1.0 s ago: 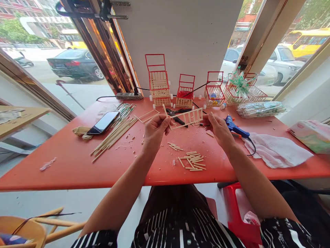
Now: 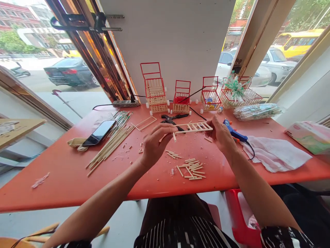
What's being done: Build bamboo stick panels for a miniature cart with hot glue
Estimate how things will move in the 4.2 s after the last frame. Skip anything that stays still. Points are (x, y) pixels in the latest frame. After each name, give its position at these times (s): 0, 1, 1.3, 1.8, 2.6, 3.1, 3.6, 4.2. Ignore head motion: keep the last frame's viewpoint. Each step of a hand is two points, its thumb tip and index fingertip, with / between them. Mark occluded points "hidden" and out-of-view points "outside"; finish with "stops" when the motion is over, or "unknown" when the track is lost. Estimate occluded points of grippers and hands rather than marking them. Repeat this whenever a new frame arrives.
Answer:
ladder-like bamboo stick panel: (192, 127) (182, 139) (176, 133) (172, 131) (172, 133) stops
short bamboo stick: (208, 140) (208, 140) (208, 140) (208, 139) (175, 132) (174, 136) stops
left hand: (175, 132)/(177, 134) (167, 142)/(171, 142) (166, 133)/(165, 137) (163, 129)/(163, 135) (166, 131)/(165, 138) stops
right hand: (214, 112)/(205, 127) (195, 125)/(193, 130) (218, 112)/(216, 117) (207, 138)/(207, 139) (175, 132)/(177, 134) stops

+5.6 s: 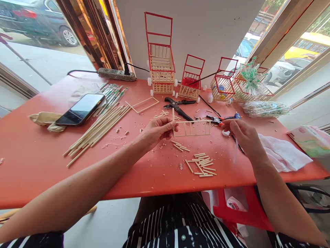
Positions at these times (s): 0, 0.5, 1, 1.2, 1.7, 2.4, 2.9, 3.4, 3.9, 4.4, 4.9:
ladder-like bamboo stick panel: (192, 128) (189, 131) (187, 133) (187, 133) (186, 135) (187, 135) (187, 135) (186, 135) (187, 134) (195, 127) (196, 134)
short bamboo stick: (186, 129) (185, 131) (181, 133) (181, 133) (181, 135) (182, 135) (182, 135) (182, 135) (180, 134) (176, 126) hidden
left hand: (180, 122)/(176, 127) (184, 124)/(177, 129) (188, 133)/(181, 132) (189, 133)/(180, 133) (189, 134)/(179, 135) (189, 134)/(181, 136) (189, 134)/(182, 135) (190, 135)/(181, 137) (187, 133)/(181, 134) (181, 123)/(178, 126) (181, 127)/(190, 115)
right hand: (229, 120)/(222, 124) (201, 123)/(203, 132) (199, 124)/(199, 132) (199, 125)/(200, 132) (198, 126)/(200, 134) (199, 125)/(200, 134) (199, 125)/(200, 133) (198, 126)/(200, 134) (199, 126)/(200, 133) (210, 120)/(208, 128) (205, 124)/(207, 133)

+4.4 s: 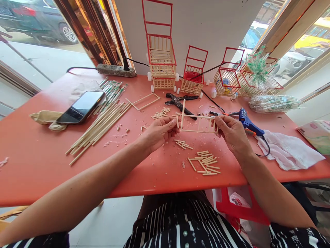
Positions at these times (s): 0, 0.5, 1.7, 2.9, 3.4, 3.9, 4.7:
ladder-like bamboo stick panel: (199, 124) (199, 131) (199, 135) stops
left hand: (183, 119)/(180, 123) (183, 123)/(193, 111) (191, 143)/(208, 128) (191, 146)/(209, 132) (193, 146)/(208, 131) (189, 145)/(208, 132) (189, 145)/(209, 130)
right hand: (214, 116)/(212, 125) (209, 121)/(211, 129) (206, 131)/(202, 128) (211, 127)/(207, 133) (207, 133)/(204, 130) stops

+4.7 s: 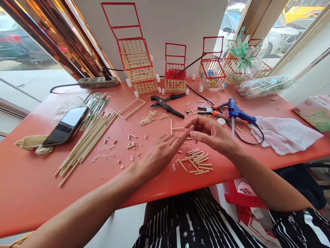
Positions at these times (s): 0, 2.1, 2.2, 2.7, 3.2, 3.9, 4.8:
blue hot glue gun: (237, 112) hidden (262, 91) (218, 109) (214, 114) stops
short bamboo stick: hidden (176, 121) (179, 115) (174, 113) (177, 114) stops
left hand: (178, 145)/(192, 128) (176, 121)/(175, 123) (182, 117)/(177, 117) (181, 115)/(174, 116) (181, 116)/(177, 115) stops

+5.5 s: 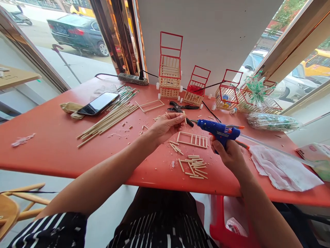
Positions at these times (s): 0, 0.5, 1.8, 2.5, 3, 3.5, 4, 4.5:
blue hot glue gun: (218, 131) (214, 133) (212, 132) (229, 125) (250, 136) (243, 135) stops
short bamboo stick: (185, 117) (184, 117) (184, 117) (188, 122) (189, 124) (192, 127) (195, 130) (196, 132)
left hand: (190, 116)/(184, 119) (188, 115)/(183, 118) (187, 116)/(183, 118) (192, 120)/(186, 123) (195, 122)/(188, 124) (199, 127)/(191, 129) (202, 133)/(192, 133) (202, 135)/(191, 135)
right hand: (212, 139)/(212, 145) (209, 141)/(213, 149) (209, 140)/(216, 150) (227, 135)/(228, 127) (246, 141)/(248, 136) (243, 136)/(245, 130) (193, 132)/(195, 135) (192, 135)/(195, 136)

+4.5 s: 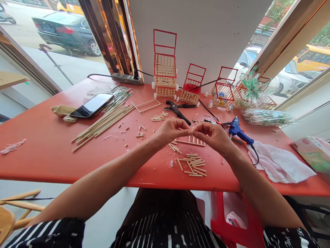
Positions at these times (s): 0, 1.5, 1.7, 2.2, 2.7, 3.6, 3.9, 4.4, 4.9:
ladder-like bamboo stick panel: (190, 140) (190, 140) (191, 139) (190, 130) (192, 129) (196, 125) (199, 126) stops
short bamboo stick: (193, 131) (201, 129) (201, 128) (200, 127) (207, 123) (197, 126) (195, 128) stops
left hand: (200, 133)/(189, 133) (183, 131)/(184, 130) (182, 132)/(183, 133) (179, 124)/(180, 126) (180, 123)/(184, 117) (191, 126)/(187, 126) (193, 128)/(190, 129) stops
right hand: (189, 133)/(193, 135) (199, 129)/(202, 130) (198, 130)/(202, 131) (198, 128)/(201, 130) (207, 121)/(209, 121) (199, 128)/(200, 129) (198, 130)/(198, 132) (197, 129)/(197, 132) (195, 128)/(196, 131)

